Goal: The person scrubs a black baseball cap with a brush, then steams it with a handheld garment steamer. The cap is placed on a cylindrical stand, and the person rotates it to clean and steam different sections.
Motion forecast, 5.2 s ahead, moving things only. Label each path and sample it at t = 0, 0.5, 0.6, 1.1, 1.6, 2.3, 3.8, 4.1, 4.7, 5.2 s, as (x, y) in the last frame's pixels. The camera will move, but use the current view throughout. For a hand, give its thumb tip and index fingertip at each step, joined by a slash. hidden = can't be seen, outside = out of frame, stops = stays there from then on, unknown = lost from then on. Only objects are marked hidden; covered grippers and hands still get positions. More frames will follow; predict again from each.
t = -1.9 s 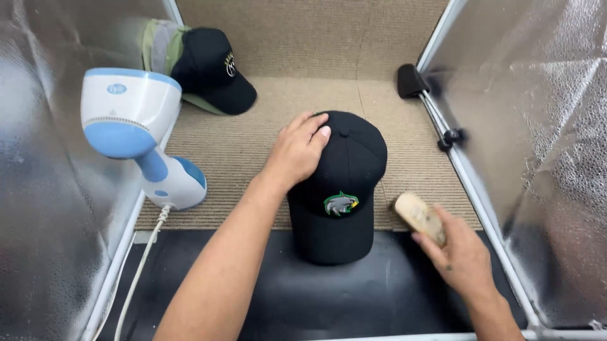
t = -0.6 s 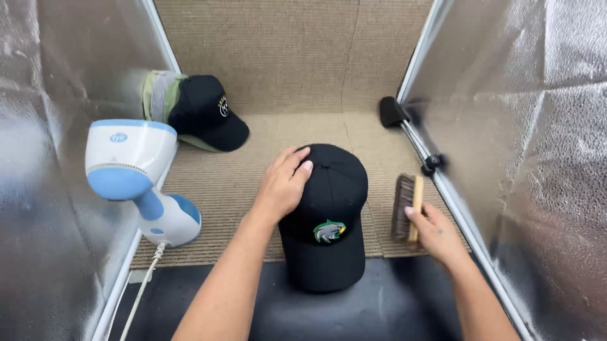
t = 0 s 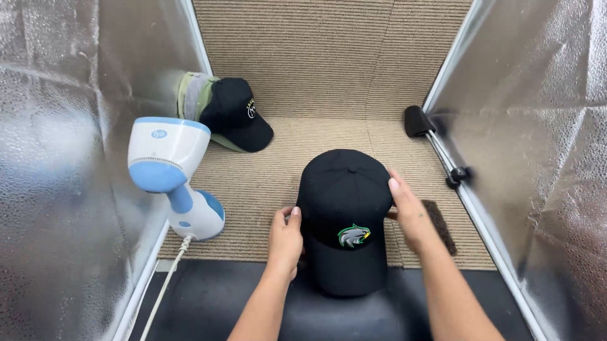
left hand: (297, 209)/(294, 210) (296, 218)/(296, 211) (303, 225)/(293, 212) (322, 246)/(295, 221) (323, 245)/(295, 219) (322, 245)/(296, 219) (305, 247)/(283, 226) (311, 257)/(293, 236) (317, 267)/(298, 239) (203, 194)/(141, 198)
right hand: (391, 179)/(386, 168) (396, 190)/(388, 182) (397, 188)/(382, 178) (397, 190)/(385, 180) (397, 190)/(384, 179) (398, 189)/(389, 181) (396, 187)/(385, 178) stops

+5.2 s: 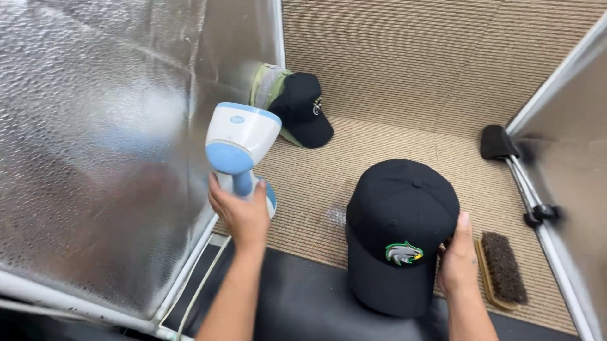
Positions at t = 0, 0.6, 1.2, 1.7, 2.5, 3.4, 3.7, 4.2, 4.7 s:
black baseball cap with green eagle logo: (399, 235) (399, 234) (404, 227) (403, 221) (403, 225) (403, 227) (405, 228) (403, 232) (411, 236)
white and blue handheld garment steamer: (243, 174) (320, 155) (363, 120) (396, 119) (350, 113) (350, 115) (398, 113) (352, 114) (414, 112)
left hand: (263, 183)/(210, 176) (339, 159)/(325, 141) (381, 133)/(378, 126) (417, 140)/(417, 132) (362, 127)/(360, 128) (365, 136)/(362, 127) (429, 140)/(427, 120) (363, 131)/(361, 132) (447, 130)/(438, 124)
right hand: (468, 217)/(451, 203) (390, 240)/(423, 203) stops

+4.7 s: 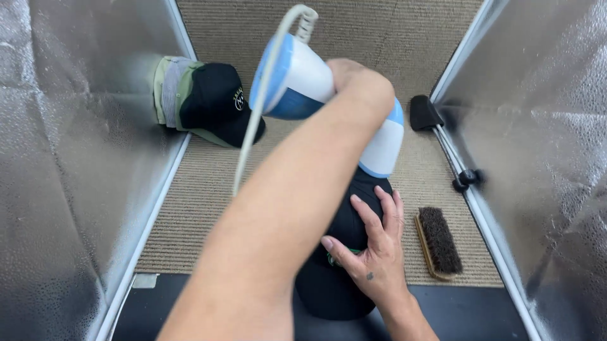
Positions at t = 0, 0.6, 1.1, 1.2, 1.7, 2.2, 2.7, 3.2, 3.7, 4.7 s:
black baseball cap with green eagle logo: (346, 237) (334, 234) stops
white and blue handheld garment steamer: (332, 99) (246, 122) (228, 160) (212, 171) (236, 167) (231, 182) (239, 277) (244, 274) (233, 277) (231, 252)
left hand: (366, 116)/(358, 109) (269, 138)/(272, 131) (248, 159)/(250, 155) (247, 169)/(236, 155) (266, 163)/(252, 146) (255, 172)/(241, 159) (261, 246)/(255, 255) (260, 251)/(261, 268) (257, 259)/(255, 259) (260, 232)/(252, 234)
right hand: (327, 242)/(353, 200) (327, 242)/(351, 200) (342, 225)/(355, 197) (345, 202)/(363, 189) (351, 170)/(345, 158) stops

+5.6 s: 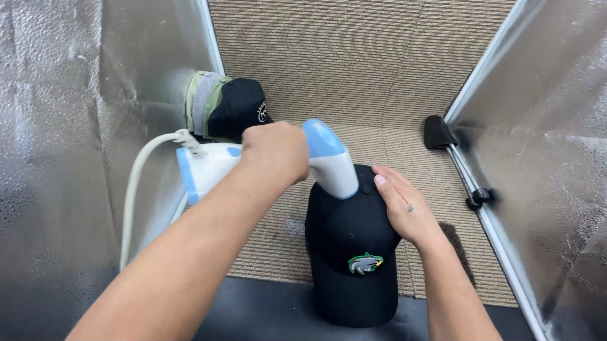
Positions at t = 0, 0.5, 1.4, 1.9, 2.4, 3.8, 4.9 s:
black baseball cap with green eagle logo: (354, 244) (354, 245) (356, 246) (356, 245) (355, 244) (365, 236) (366, 237)
white and blue handheld garment steamer: (270, 162) (288, 152) (298, 142) (266, 160) (234, 226) (281, 304) (303, 313)
left hand: (294, 161)/(290, 152) (307, 143)/(308, 144) (317, 141)/(317, 134) (289, 157)/(286, 155) (270, 222)/(247, 212) (296, 304)/(289, 294) (319, 315)/(290, 292)
right hand: (379, 179)/(370, 170) (382, 178)/(372, 170) (383, 176)/(371, 168) (384, 179)/(372, 171) (384, 177)/(371, 170) (348, 176)/(353, 173) (350, 179)/(351, 178)

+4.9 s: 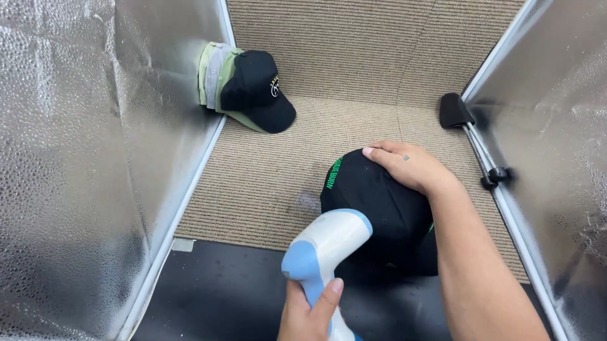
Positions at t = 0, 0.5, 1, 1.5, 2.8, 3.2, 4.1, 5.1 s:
white and blue handheld garment steamer: (318, 279) (288, 235) (269, 216) (274, 198) (252, 216) (279, 251) (324, 291) (266, 219)
left hand: (335, 280)/(304, 261) (312, 230)/(284, 208) (302, 213)/(273, 186) (309, 195)/(279, 168) (285, 214)/(264, 193) (310, 238)/(277, 213) (334, 275)/(337, 291) (294, 220)/(267, 199)
right hand: (367, 149)/(366, 151) (369, 149)/(367, 153) (367, 149)/(368, 146) (369, 147)/(367, 147) (370, 146)/(368, 147) (371, 146)/(369, 152) (369, 149)/(367, 155) (355, 148)/(351, 146)

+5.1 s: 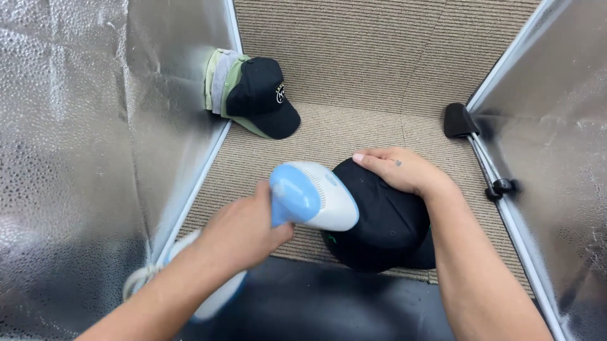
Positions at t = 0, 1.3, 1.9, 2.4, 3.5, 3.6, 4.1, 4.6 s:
white and blue handheld garment steamer: (266, 225) (236, 226) (304, 192) (299, 253) (289, 188) (300, 188) (285, 191) (294, 208)
left hand: (293, 227)/(267, 205) (262, 222)/(237, 199) (312, 162)/(312, 161) (317, 244)/(314, 230) (328, 190)/(321, 169) (339, 188)/(333, 169) (328, 193)/(325, 163) (330, 205)/(333, 188)
right hand: (356, 156)/(352, 153) (351, 150)/(351, 156) (423, 220)/(432, 204) (397, 164)/(386, 160) (367, 151)/(358, 160) (366, 152)/(357, 159) (370, 153)/(363, 158) (369, 155)/(363, 161)

